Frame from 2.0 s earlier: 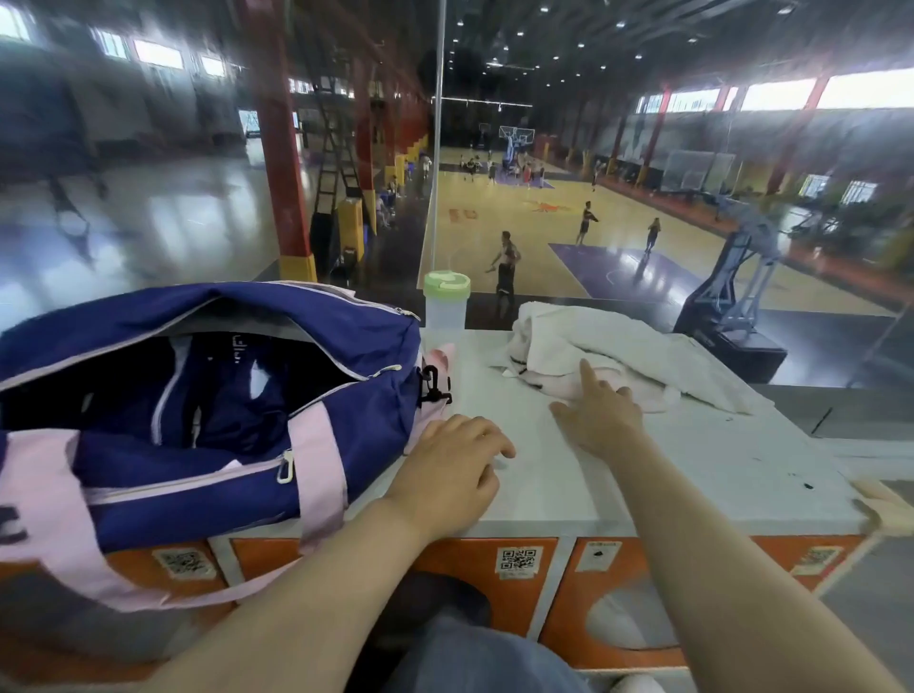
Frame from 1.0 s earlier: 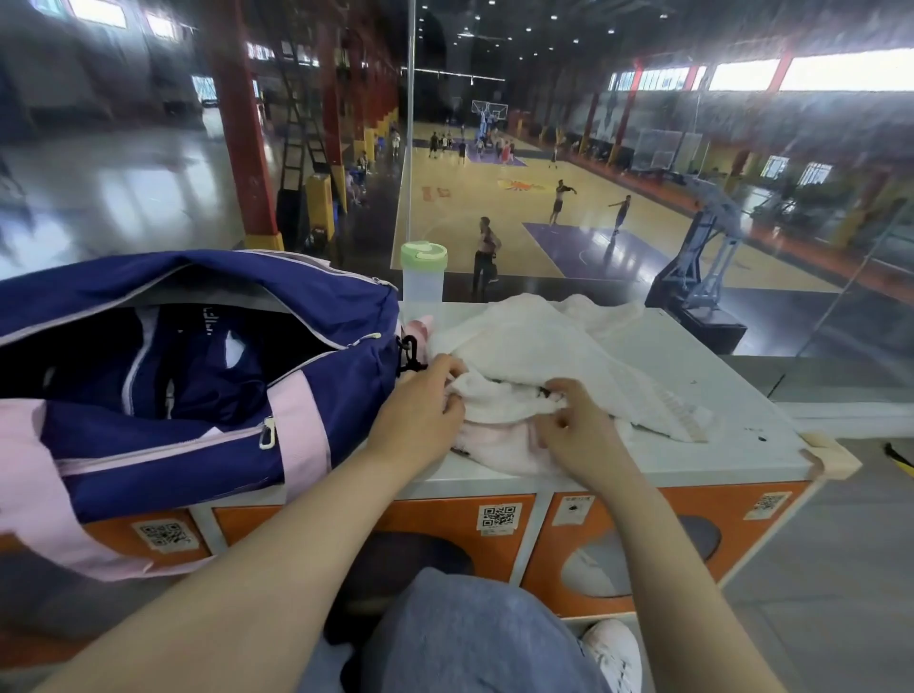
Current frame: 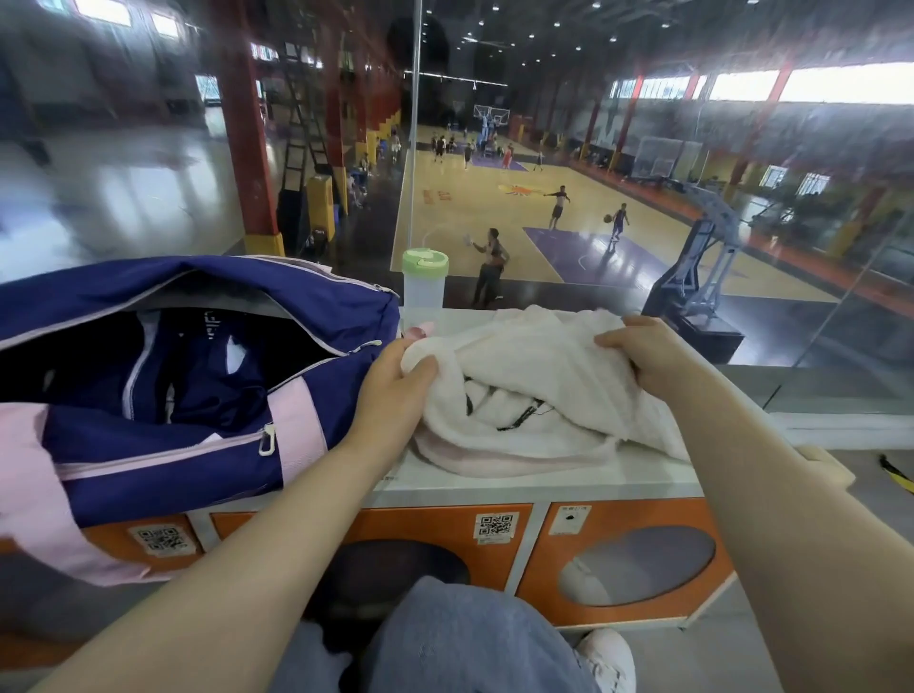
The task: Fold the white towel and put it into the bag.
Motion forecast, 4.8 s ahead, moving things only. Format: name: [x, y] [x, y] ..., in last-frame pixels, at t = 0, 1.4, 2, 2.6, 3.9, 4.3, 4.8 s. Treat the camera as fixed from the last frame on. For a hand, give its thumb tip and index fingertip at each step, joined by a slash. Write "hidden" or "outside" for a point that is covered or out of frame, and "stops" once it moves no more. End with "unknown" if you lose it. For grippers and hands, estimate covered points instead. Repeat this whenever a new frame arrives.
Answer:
white towel with black lettered stripe: [531, 386] [545, 379] [551, 384] [552, 390] [603, 257] [598, 228] [637, 293]
left hand: [427, 358]/[437, 344] [465, 348]/[479, 357] [479, 355]/[492, 358] [448, 371]/[480, 359] [436, 247]/[426, 214] [387, 245]/[363, 195] [645, 302]/[602, 239]
right hand: [588, 340]/[603, 328] [493, 377]/[487, 361] [496, 368]/[492, 356] [512, 361]/[506, 358] outside outside outside

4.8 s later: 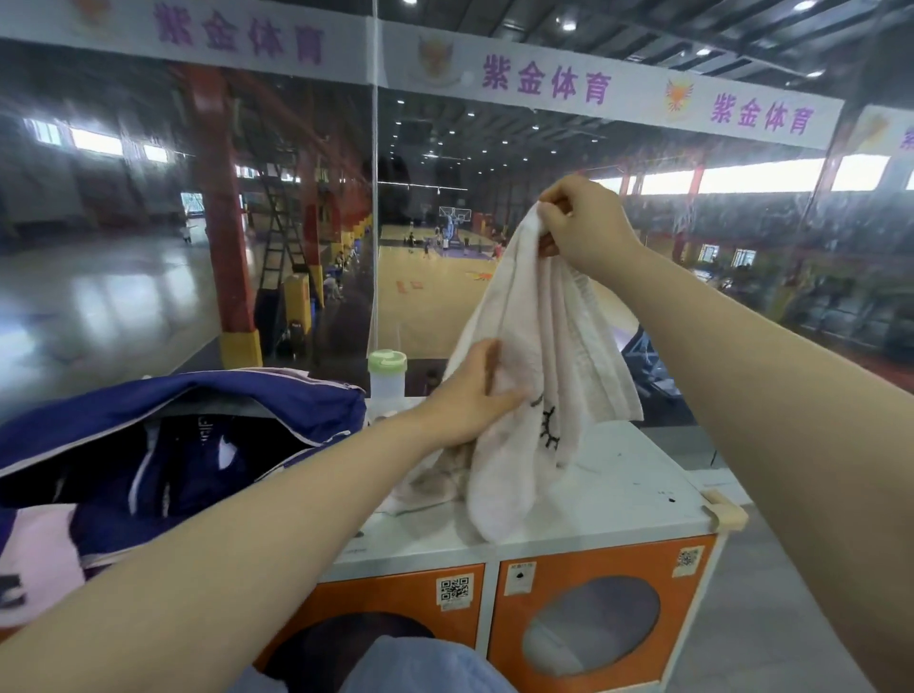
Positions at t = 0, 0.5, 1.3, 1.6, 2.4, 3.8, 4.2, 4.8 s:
white towel with black lettered stripe: [531, 383] [497, 399] [532, 427] [512, 394] [427, 483] [412, 447] [432, 506] [423, 502]
left hand: [532, 391]/[505, 346] [452, 349]/[458, 338] [361, 414]/[345, 427] [486, 407]/[469, 396] [387, 329]/[409, 331] [275, 381]/[288, 386] [437, 417]/[412, 369] [359, 398]/[368, 392]
right hand: [548, 203]/[539, 207] [537, 258]/[538, 263] [625, 190]/[629, 187] [560, 173]/[557, 169] [455, 418]/[450, 414] [536, 328]/[545, 342] [430, 379]/[439, 389] [510, 421]/[521, 441]

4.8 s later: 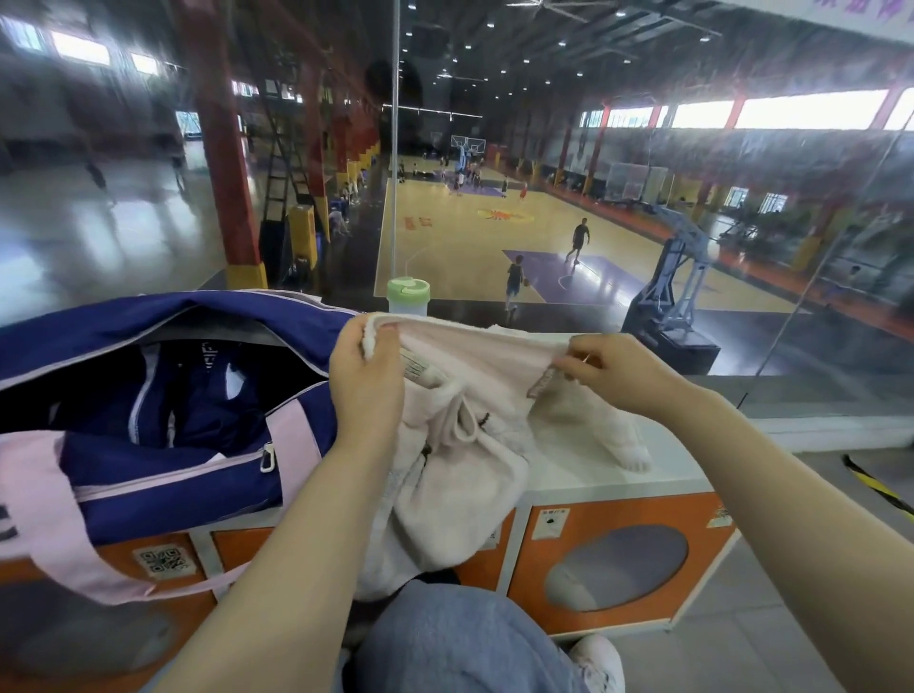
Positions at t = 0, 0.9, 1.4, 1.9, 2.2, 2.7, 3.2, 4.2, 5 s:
white towel with black lettered stripe: [457, 443] [470, 469] [468, 483] [473, 485] [490, 467] [502, 419] [434, 358] [451, 297] [481, 408]
left hand: [385, 324]/[396, 317] [433, 334]/[436, 324] [450, 328]/[453, 325] [456, 332]/[452, 318] [446, 325]/[447, 325] [426, 254]/[431, 256] outside/[238, 27] outside/[159, 13] [352, 226]/[338, 246]
right hand: [557, 358]/[568, 380] [462, 328]/[468, 346] [460, 329]/[466, 331] [471, 337]/[459, 317] [509, 352]/[476, 324] [609, 311]/[623, 334] [676, 290]/[656, 342] [712, 65]/[716, 89] [642, 285]/[662, 288]

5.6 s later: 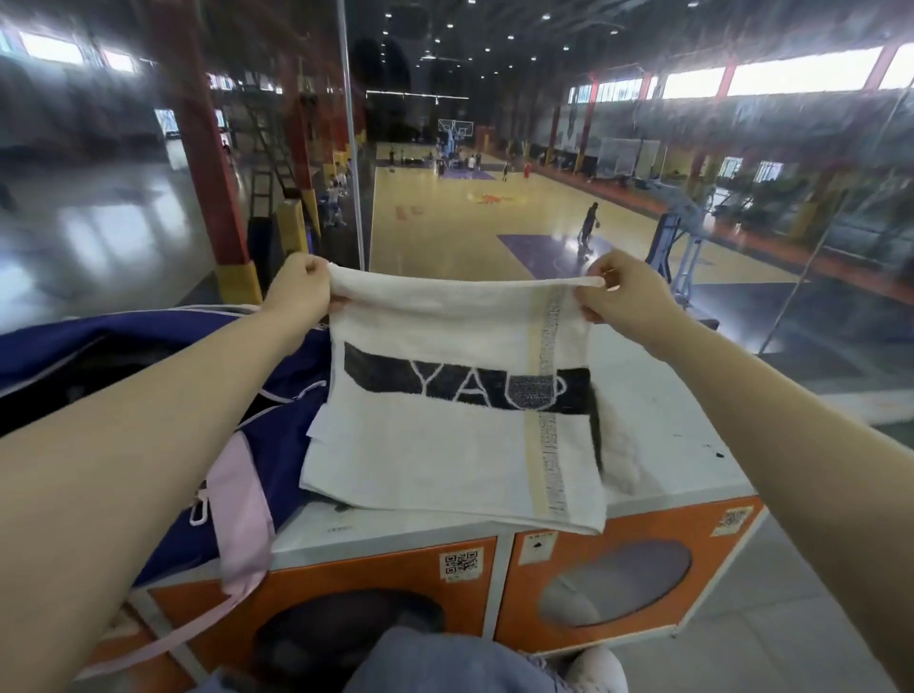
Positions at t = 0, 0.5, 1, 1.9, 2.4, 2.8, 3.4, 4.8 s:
white towel with black lettered stripe: [457, 400] [457, 438] [465, 465] [466, 458] [476, 437] [406, 431] [414, 440] [281, 478]
left hand: [319, 263]/[331, 265] [296, 391]/[308, 385] [313, 498]/[326, 494] [503, 459]/[493, 412] [417, 372]/[431, 357] [315, 402]/[352, 392] [366, 416]/[348, 405] [261, 419]/[184, 349]
right hand: [580, 288]/[587, 288] [594, 451]/[599, 449] [620, 527]/[616, 517] [587, 495]/[575, 504] [576, 339]/[577, 338] [373, 460]/[387, 434] [347, 488]/[373, 499] [345, 397]/[371, 349]

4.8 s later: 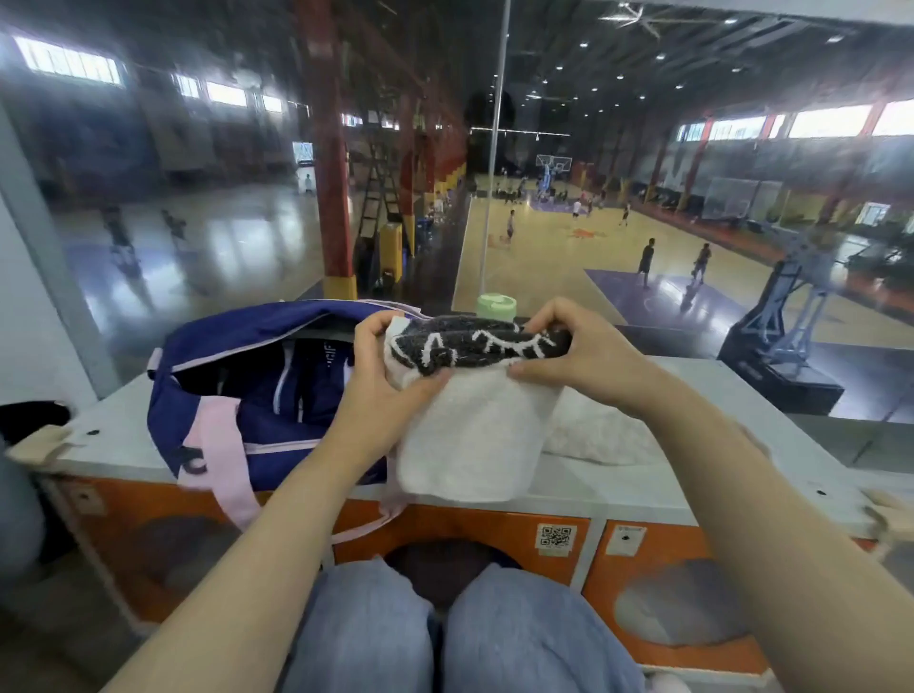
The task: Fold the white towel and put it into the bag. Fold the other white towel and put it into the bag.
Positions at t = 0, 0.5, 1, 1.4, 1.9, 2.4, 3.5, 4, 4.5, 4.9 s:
white towel with black lettered stripe: [471, 407] [333, 448] [299, 432] [282, 408] [274, 362] [282, 348] [264, 359] stops
off-white towel with faint checks: [603, 429] [603, 429] [603, 429] [603, 429] [603, 429] [603, 429] [603, 429] [603, 429] [625, 433] [606, 437]
left hand: [446, 374]/[406, 320] [301, 375]/[275, 335] [194, 395]/[195, 413] [203, 357]/[223, 297] [185, 353]/[211, 279] [199, 356]/[221, 287] [437, 415]/[459, 377] [552, 474]/[577, 433] [539, 427]/[537, 430] [515, 401]/[517, 416]
right hand: [505, 366]/[525, 337] [329, 380]/[301, 341] [282, 370]/[252, 376] [263, 349]/[243, 338] [275, 323]/[281, 320] [207, 375]/[204, 351] [530, 422]/[523, 400] [652, 468]/[649, 433] [614, 456]/[608, 458] [598, 476]/[607, 453]

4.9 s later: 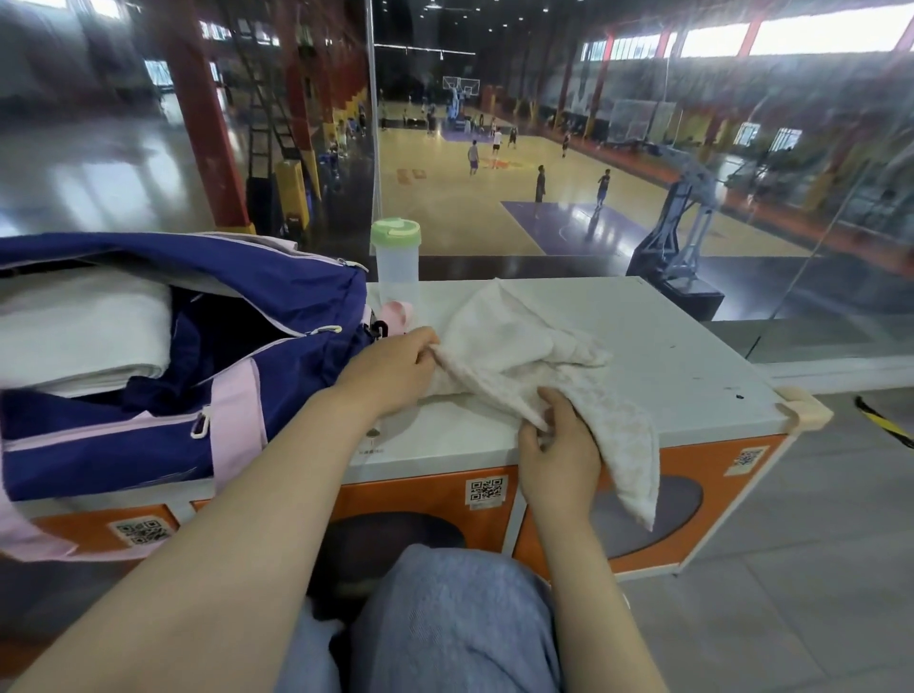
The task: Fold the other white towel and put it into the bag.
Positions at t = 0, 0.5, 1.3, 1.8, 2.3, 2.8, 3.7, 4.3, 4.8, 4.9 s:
off-white towel with faint checks: [536, 369] [528, 372] [463, 375] [449, 361] [448, 406] [456, 420] [446, 417] [444, 396] [446, 432] [447, 433]
left hand: [428, 346]/[433, 362] [472, 387]/[459, 341] [442, 300]/[453, 332] [390, 276]/[403, 271] [451, 354]/[453, 380] [425, 390]/[431, 353] [434, 318]/[450, 330] [409, 319]/[430, 300] [456, 307]/[478, 308] [458, 308]/[481, 309]
right hand: [531, 418]/[538, 390] [541, 388]/[544, 382] [494, 306]/[496, 318] [507, 328]/[523, 315] [501, 301]/[473, 324] [519, 371]/[540, 325] [498, 317]/[480, 326] [499, 312]/[476, 316] [478, 307]/[472, 301] [482, 305]/[476, 297]

